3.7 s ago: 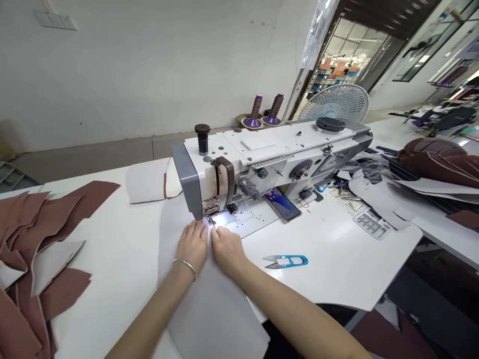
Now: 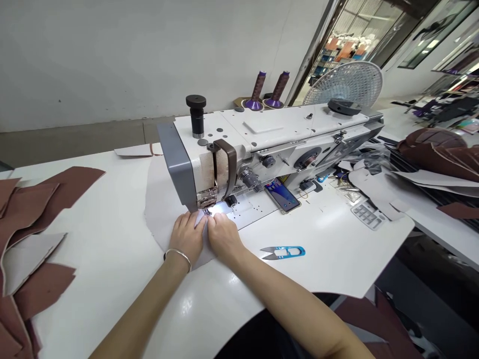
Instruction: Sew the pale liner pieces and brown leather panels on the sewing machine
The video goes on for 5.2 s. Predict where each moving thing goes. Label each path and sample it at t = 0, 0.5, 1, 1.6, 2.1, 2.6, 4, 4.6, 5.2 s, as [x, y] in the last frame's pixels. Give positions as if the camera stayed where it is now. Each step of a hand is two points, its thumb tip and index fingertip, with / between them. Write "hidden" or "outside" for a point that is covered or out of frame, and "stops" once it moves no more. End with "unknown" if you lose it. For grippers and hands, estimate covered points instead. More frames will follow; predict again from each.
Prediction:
pale liner panel with brown leather face: [168, 209] [165, 199] [163, 195] [163, 192] [165, 184] [165, 183] [166, 172] stops
pale liner panel with brown leather face: hidden hidden hidden hidden outside outside outside outside [88, 304]
left hand: [198, 226]/[205, 218] [200, 228]/[205, 220] [201, 228]/[206, 220] [198, 227]/[204, 218] [196, 226]/[203, 214] [202, 232]/[204, 218] [189, 191]/[190, 193] outside [134, 318]/[134, 285]
right hand: [213, 224]/[210, 226] [213, 226]/[209, 230] [212, 227]/[209, 230] [212, 227]/[208, 228] [211, 225]/[209, 228] [207, 224]/[205, 224] [208, 233]/[208, 238] [201, 244]/[200, 246] [154, 288]/[153, 304]

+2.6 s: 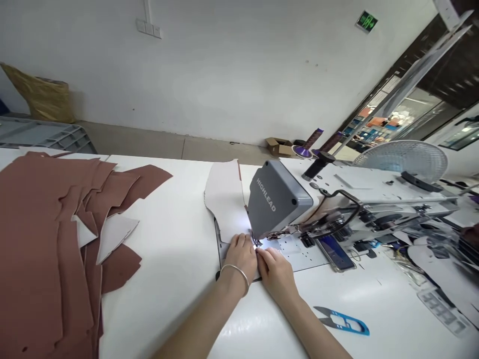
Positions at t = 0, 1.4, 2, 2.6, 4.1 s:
pale liner panel with brown leather face: [227, 199] [239, 192] stops
pale liner panel with brown leather face: [34, 244] [34, 244] outside [196, 300] [169, 300]
left hand: [249, 260]/[251, 245] [252, 215]/[250, 216] [7, 299]/[25, 278] [212, 335]/[205, 295] [247, 261]/[260, 250]
right hand: [261, 254]/[255, 253] [261, 264]/[259, 270] [258, 274]/[250, 275] [241, 307]/[222, 326] [264, 264]/[261, 264]

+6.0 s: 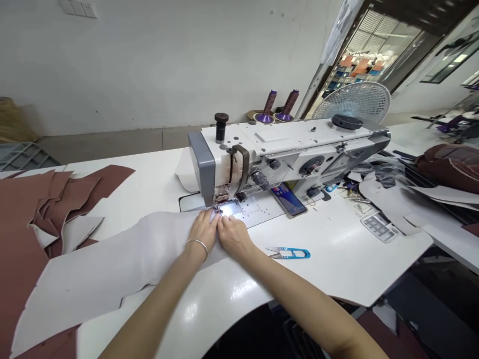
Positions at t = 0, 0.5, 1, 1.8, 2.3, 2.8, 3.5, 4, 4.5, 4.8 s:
pale liner panel with brown leather face: [123, 264] [125, 261] [126, 261] [129, 253] [128, 239] [153, 196] [157, 184] [155, 179] [156, 177] [152, 180]

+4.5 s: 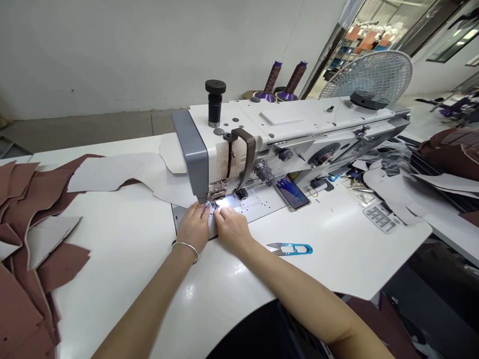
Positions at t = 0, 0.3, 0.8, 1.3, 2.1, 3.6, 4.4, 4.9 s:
pale liner panel with brown leather face: [138, 169] [134, 173] [133, 207] [134, 207] [132, 206] [207, 291] stops
left hand: [203, 218]/[209, 208] [205, 217]/[207, 208] [206, 214]/[210, 213] [206, 215]/[213, 215] [201, 214]/[210, 209] outside [202, 220]/[214, 211] [202, 219]/[214, 211]

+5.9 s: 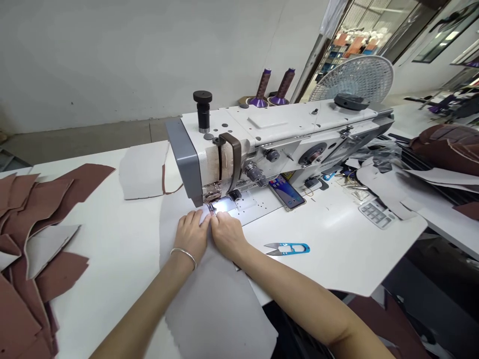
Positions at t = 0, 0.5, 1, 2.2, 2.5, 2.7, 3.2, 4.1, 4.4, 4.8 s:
pale liner panel with brown leather face: [208, 284] [210, 277] [205, 267] [198, 249] [199, 251] [197, 249] [195, 239] [186, 226] [185, 225] [181, 218]
right hand: [214, 221]/[213, 224] [217, 224]/[213, 225] [215, 223]/[215, 227] [221, 229]/[223, 231] [220, 229]/[220, 233] [220, 228]/[219, 231] [217, 222]/[214, 222] [221, 225]/[219, 227] stops

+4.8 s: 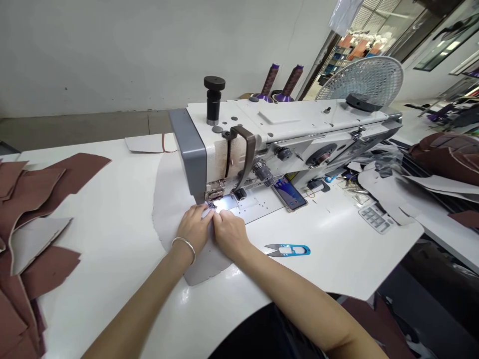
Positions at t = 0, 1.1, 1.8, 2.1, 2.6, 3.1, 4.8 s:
pale liner panel with brown leather face: [180, 214] [172, 195] [171, 187] [170, 185] [168, 180] [173, 175] [179, 165]
left hand: [204, 219]/[214, 210] [202, 220]/[212, 211] [206, 221]/[212, 219] [204, 220]/[211, 213] [196, 216]/[205, 205] [200, 218]/[207, 206] [174, 200]/[176, 197]
right hand: [219, 220]/[216, 223] [220, 223]/[216, 225] [217, 222]/[214, 224] [217, 222]/[213, 221] [216, 219]/[214, 220] [215, 219]/[212, 216] [211, 236]/[206, 237]

